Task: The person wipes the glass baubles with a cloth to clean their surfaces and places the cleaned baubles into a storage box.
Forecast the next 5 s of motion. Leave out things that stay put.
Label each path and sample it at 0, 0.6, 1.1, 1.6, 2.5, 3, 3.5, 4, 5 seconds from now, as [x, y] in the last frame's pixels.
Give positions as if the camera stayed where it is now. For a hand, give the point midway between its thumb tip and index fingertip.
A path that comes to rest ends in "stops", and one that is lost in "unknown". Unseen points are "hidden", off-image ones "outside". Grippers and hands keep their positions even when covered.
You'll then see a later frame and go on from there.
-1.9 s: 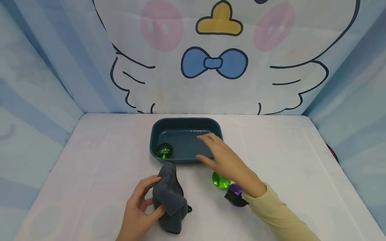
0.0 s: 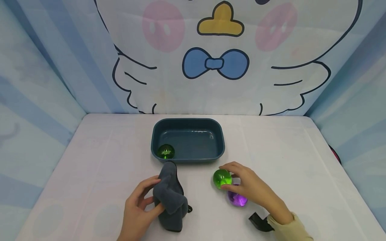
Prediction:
green glass ball: [222, 179] [222, 178] [215, 177] [205, 172] [196, 167] [200, 167] [199, 170] [192, 169] [195, 174]
dark gray cloth: [171, 197] [171, 196] [171, 195] [177, 189] [188, 182] [191, 181] [190, 184] [184, 181] [185, 184]
left hand: [166, 189] [166, 188] [165, 187] [173, 182] [185, 174] [190, 175] [194, 178] [186, 175] [190, 178]
right hand: [221, 178] [220, 177] [214, 176] [206, 171] [196, 166] [198, 166] [198, 168] [197, 169] [199, 172]

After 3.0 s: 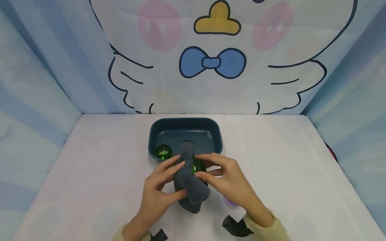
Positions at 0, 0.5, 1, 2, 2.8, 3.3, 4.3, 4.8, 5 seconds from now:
green glass ball: [198, 167] [197, 170] [190, 170] [193, 174] [191, 172] [192, 171] [191, 172] [192, 175] [194, 174]
dark gray cloth: [189, 181] [188, 184] [182, 182] [183, 184] [182, 184] [183, 184] [182, 183] [183, 186] [184, 186]
right hand: [196, 166] [195, 168] [195, 169] [196, 172] [194, 173] [195, 171] [195, 171] [194, 178] [196, 174]

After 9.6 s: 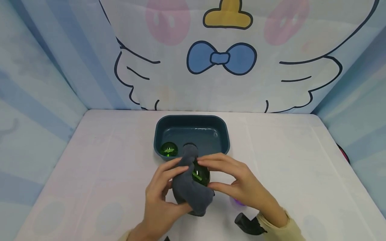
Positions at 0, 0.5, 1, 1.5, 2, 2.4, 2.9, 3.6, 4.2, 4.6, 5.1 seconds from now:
right hand: [205, 175] [205, 171] [205, 182] [208, 174] [205, 182] [207, 176] [208, 182] [205, 175] [206, 184] [206, 178] [206, 178]

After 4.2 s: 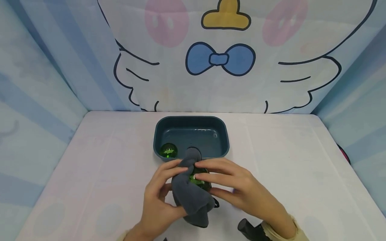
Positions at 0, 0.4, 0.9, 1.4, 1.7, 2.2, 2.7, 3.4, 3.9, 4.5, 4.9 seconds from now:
right hand: [204, 184] [204, 179] [205, 179] [204, 182] [205, 175] [206, 182] [204, 182] [204, 176] [201, 181] [203, 174] [202, 182]

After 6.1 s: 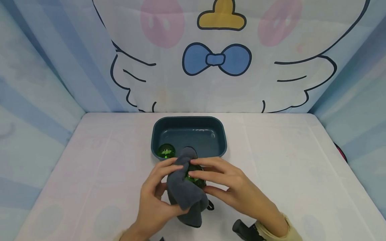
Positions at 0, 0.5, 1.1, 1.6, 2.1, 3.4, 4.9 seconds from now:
right hand: [198, 182] [199, 172] [198, 180] [201, 177] [202, 175] [201, 177] [200, 181]

